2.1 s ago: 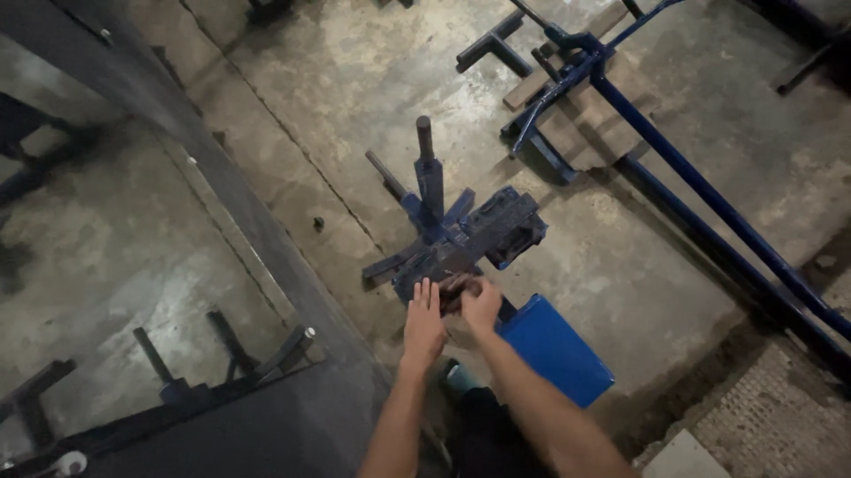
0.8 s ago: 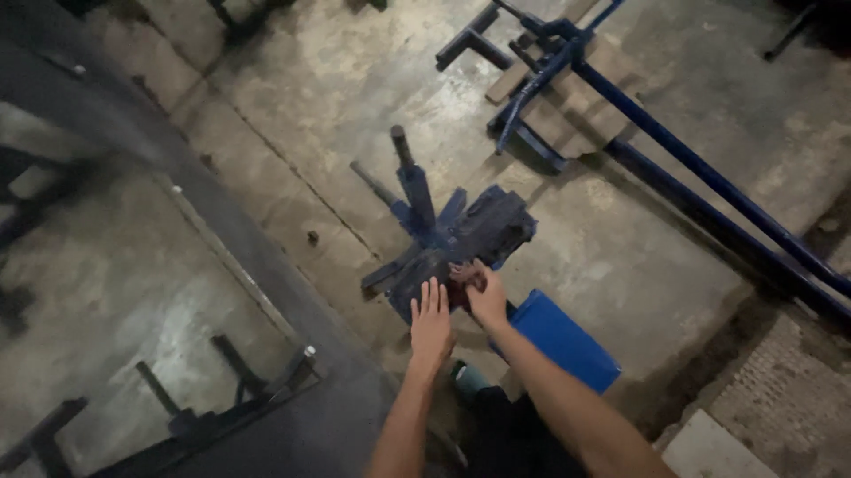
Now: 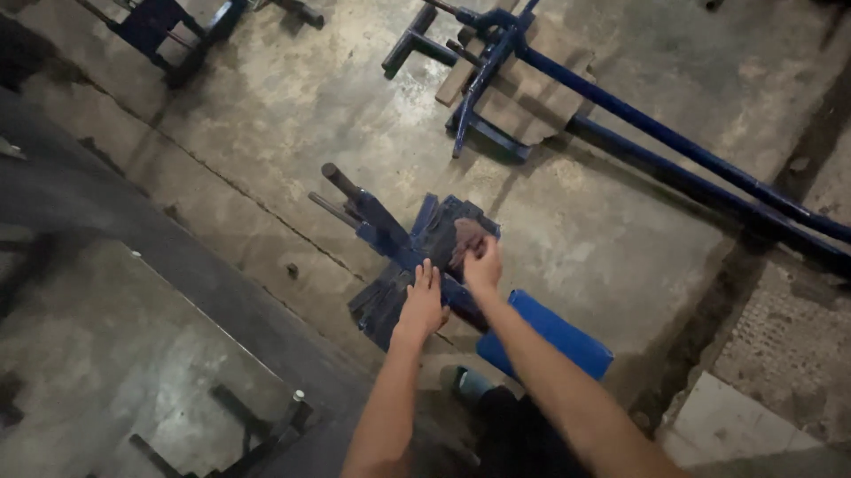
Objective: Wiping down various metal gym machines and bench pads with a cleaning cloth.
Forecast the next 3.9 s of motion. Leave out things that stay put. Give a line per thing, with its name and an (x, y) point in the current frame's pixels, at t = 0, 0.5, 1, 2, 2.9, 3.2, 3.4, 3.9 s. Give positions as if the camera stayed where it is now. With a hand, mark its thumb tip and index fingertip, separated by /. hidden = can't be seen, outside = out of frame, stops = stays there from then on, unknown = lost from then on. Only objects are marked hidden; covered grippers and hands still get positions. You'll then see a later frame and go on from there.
brown cleaning cloth: (468, 239) (475, 242) (479, 235) (487, 243) (457, 200) (442, 212) (446, 204) (448, 195)
right hand: (472, 249)/(480, 241) (479, 250)/(484, 242) (480, 254)/(482, 229) (496, 253)/(494, 241) (462, 215)/(462, 202) (441, 216)/(437, 214) (444, 214)/(440, 216) (443, 205)/(442, 203)

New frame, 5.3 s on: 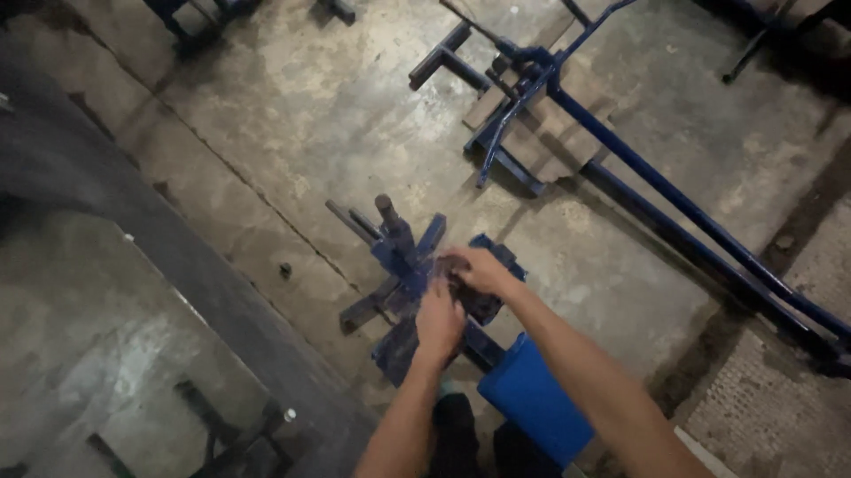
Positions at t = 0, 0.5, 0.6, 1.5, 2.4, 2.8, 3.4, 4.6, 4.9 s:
brown cleaning cloth: (451, 267) (473, 260) (467, 262) (443, 281) (421, 306) (405, 322) (373, 351) (382, 228) (382, 218)
left hand: (458, 304)/(445, 284) (459, 265)/(467, 245) (452, 271)/(460, 252) (436, 292)/(440, 276) (408, 317)/(413, 302) (394, 335)/(401, 318) (369, 369)/(371, 342) (376, 235)/(365, 216) (382, 235)/(358, 209)
right hand: (456, 271)/(443, 256) (476, 287)/(495, 244) (475, 289)/(494, 244) (464, 305)/(464, 268) (428, 330)/(440, 289) (424, 339)/(425, 305) (414, 346)/(428, 316) (394, 233)/(395, 212) (397, 227)/(400, 198)

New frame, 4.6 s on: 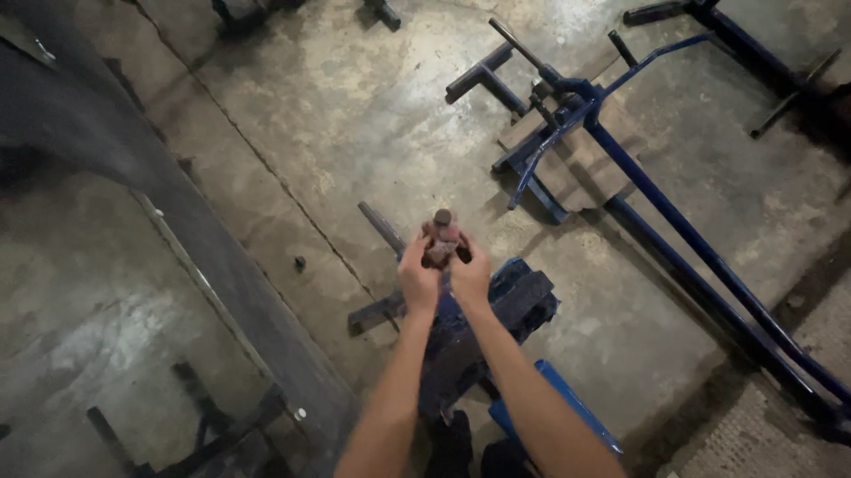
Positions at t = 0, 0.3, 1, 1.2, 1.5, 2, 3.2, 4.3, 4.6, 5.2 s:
brown cleaning cloth: (441, 244) (448, 235) (439, 242) (442, 243) (437, 248) (447, 218) (424, 248) (415, 256) (417, 252) (418, 261)
left hand: (436, 251)/(428, 230) (447, 252)/(429, 224) (428, 251)/(417, 226) (443, 250)/(427, 221) (433, 257)/(421, 233) (465, 275)/(450, 249) (424, 246)/(416, 234) (420, 260)/(418, 257) (415, 256)/(403, 249) (413, 253)/(411, 258)
right hand: (451, 250)/(454, 230) (459, 245)/(466, 217) (447, 253)/(449, 224) (455, 251)/(457, 220) (452, 249)/(450, 229) (458, 228)/(447, 206) (480, 306)/(479, 287) (430, 260)/(441, 240) (431, 261)/(434, 259) (431, 267)/(424, 265)

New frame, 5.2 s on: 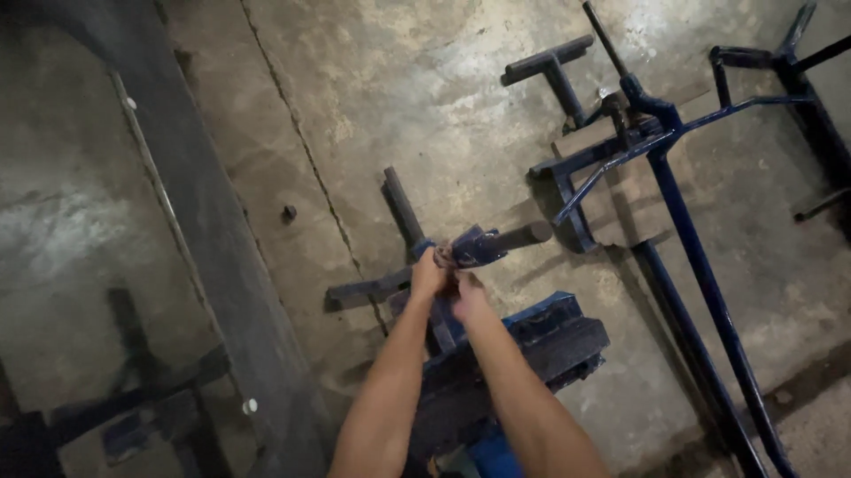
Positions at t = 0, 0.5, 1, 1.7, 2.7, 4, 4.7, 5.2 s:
brown cleaning cloth: (444, 260) (460, 273) (476, 273) (428, 258) (427, 250) (429, 256) (443, 284) (686, 440)
left hand: (445, 252)/(440, 256) (464, 267)/(460, 268) (465, 260)/(476, 274) (430, 269)/(409, 258) (419, 256)/(425, 255) (415, 259)/(427, 264) (438, 310)/(431, 295) (637, 441)/(631, 419)
right hand: (455, 269)/(447, 265) (476, 277)/(469, 272) (489, 270)/(494, 264) (449, 284)/(449, 277) (419, 275)/(423, 248) (422, 275)/(418, 256) (462, 320)/(455, 291) outside/(764, 418)

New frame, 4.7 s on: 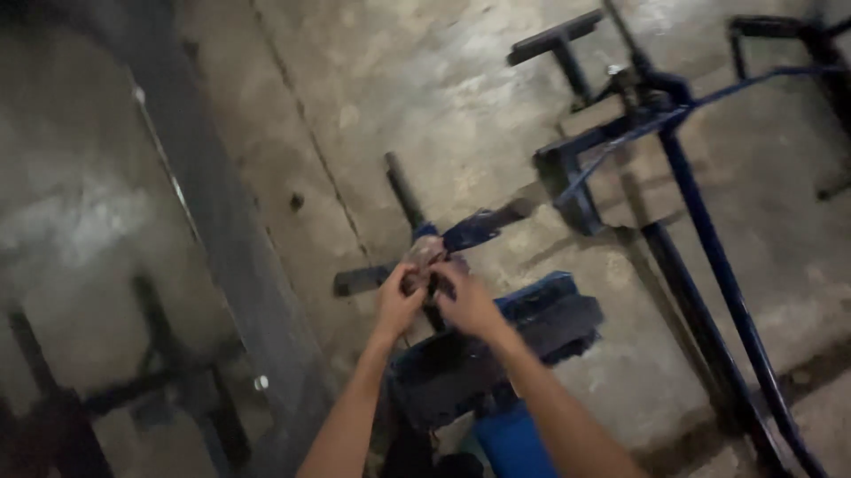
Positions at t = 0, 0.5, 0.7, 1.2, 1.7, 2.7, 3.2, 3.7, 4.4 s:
brown cleaning cloth: (425, 262) (618, 389) outside outside outside outside outside outside outside
left hand: (423, 286)/(417, 272) (578, 391)/(574, 373) outside/(728, 469) outside outside outside outside outside outside
right hand: (441, 293)/(435, 268) (634, 421)/(683, 369) outside/(693, 440) outside outside outside outside outside outside

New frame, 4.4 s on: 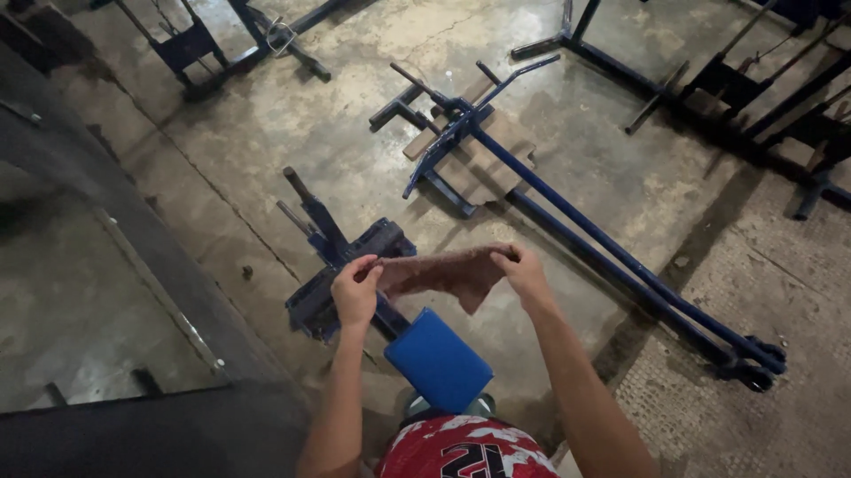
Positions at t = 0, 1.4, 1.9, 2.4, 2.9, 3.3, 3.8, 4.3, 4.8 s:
brown cleaning cloth: (444, 275) (451, 298) (476, 264) (556, 213) (596, 174) (510, 154) (430, 85) (390, 11) outside
left hand: (379, 268)/(372, 257) (448, 262)/(445, 248) (482, 243)/(471, 237) (535, 213)/(529, 213) (597, 171)/(563, 159) (514, 140)/(477, 119) (424, 95)/(409, 95) (375, 6)/(369, 14) outside
right hand: (493, 254)/(490, 249) (463, 255)/(462, 233) (480, 271)/(477, 245) (573, 204)/(571, 206) (600, 134)/(587, 137) (517, 150)/(516, 166) (443, 75)/(445, 72) (403, 0)/(397, 0) outside

